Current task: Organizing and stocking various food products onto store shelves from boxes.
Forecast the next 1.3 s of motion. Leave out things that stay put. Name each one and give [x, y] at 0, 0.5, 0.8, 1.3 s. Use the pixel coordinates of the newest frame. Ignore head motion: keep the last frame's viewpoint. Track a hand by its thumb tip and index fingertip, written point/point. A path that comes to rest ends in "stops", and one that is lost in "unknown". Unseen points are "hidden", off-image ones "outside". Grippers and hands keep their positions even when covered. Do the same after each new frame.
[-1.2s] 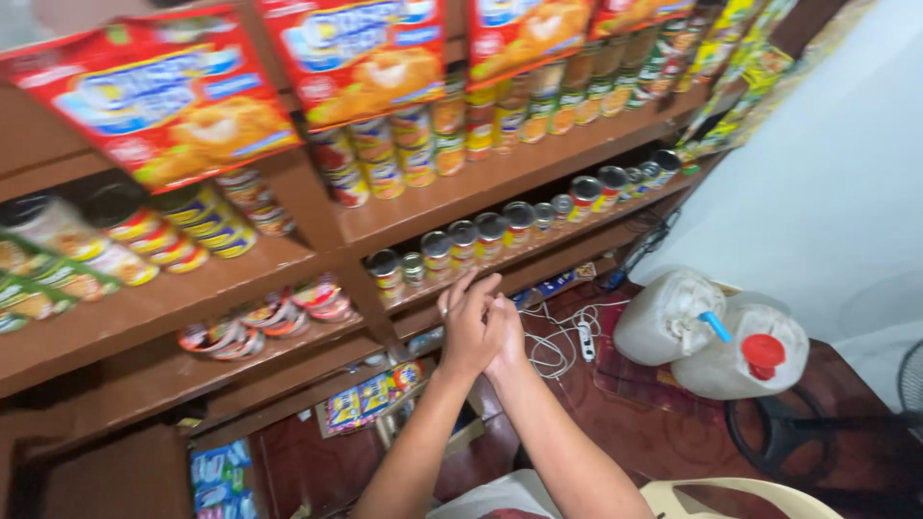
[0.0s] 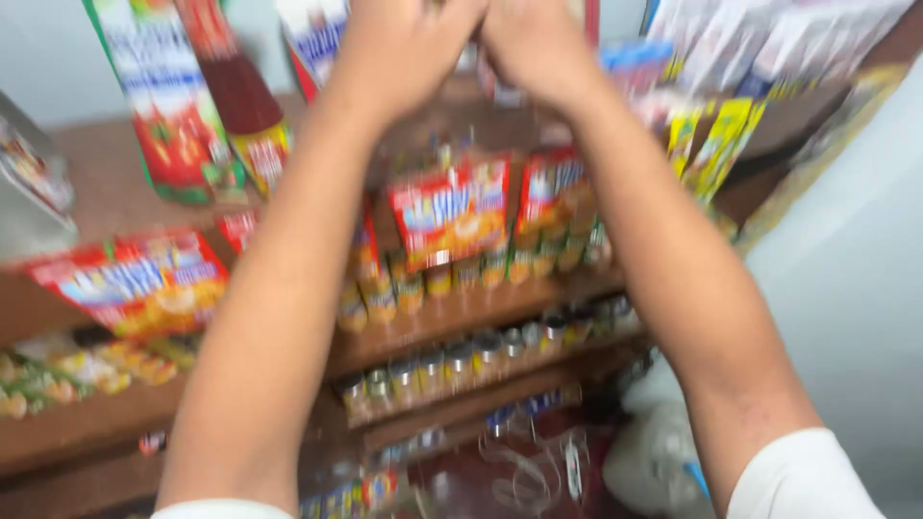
bunch of colorful push pins: [444, 144] [477, 150] [505, 152] [502, 160]
left hand: [476, 5]/[469, 4] [470, 74]/[467, 65] [508, 169]/[449, 155] [491, 167]/[466, 162]
right hand: [474, 3]/[482, 31] [466, 87]/[476, 89] [481, 110]/[506, 113] [484, 130]/[506, 129]

